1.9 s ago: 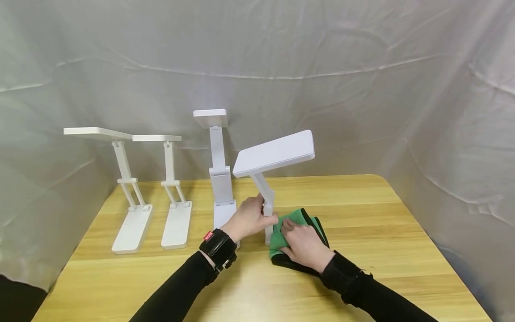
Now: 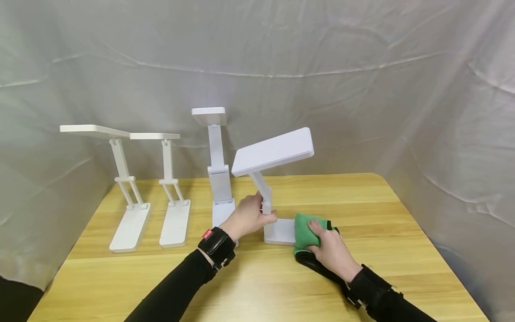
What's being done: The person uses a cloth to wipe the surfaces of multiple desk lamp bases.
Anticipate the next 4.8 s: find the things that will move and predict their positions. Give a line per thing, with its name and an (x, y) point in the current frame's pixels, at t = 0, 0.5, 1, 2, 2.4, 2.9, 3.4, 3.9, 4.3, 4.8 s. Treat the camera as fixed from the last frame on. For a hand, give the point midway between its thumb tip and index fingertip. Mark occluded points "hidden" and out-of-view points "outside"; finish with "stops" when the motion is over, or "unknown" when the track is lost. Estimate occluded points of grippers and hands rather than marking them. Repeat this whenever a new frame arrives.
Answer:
green and black cloth: (314, 241) (317, 243) (319, 252) (322, 245) (314, 251) (305, 263) (297, 267) (294, 266) (289, 265) (286, 266)
right hand: (310, 234) (313, 226) (316, 237) (317, 237) (310, 244) (300, 256) (289, 259) (282, 262) (278, 269) (273, 273)

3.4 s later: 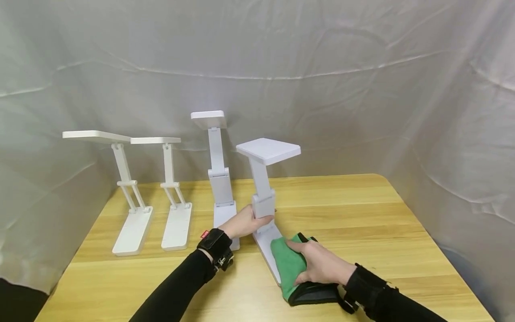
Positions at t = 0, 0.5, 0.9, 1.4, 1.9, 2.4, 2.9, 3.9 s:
white folding desk lamp: (264, 195) (263, 195) (264, 195) (264, 194) (264, 194) (263, 195) (263, 194) (269, 174)
green and black cloth: (299, 269) (296, 268) (290, 267) (287, 269) (294, 270) (319, 256) stops
left hand: (274, 212) (274, 213) (275, 213) (275, 214) (274, 214) (263, 227) (285, 267) (280, 230)
right hand: (291, 261) (284, 264) (279, 271) (274, 275) (285, 277) (313, 246) stops

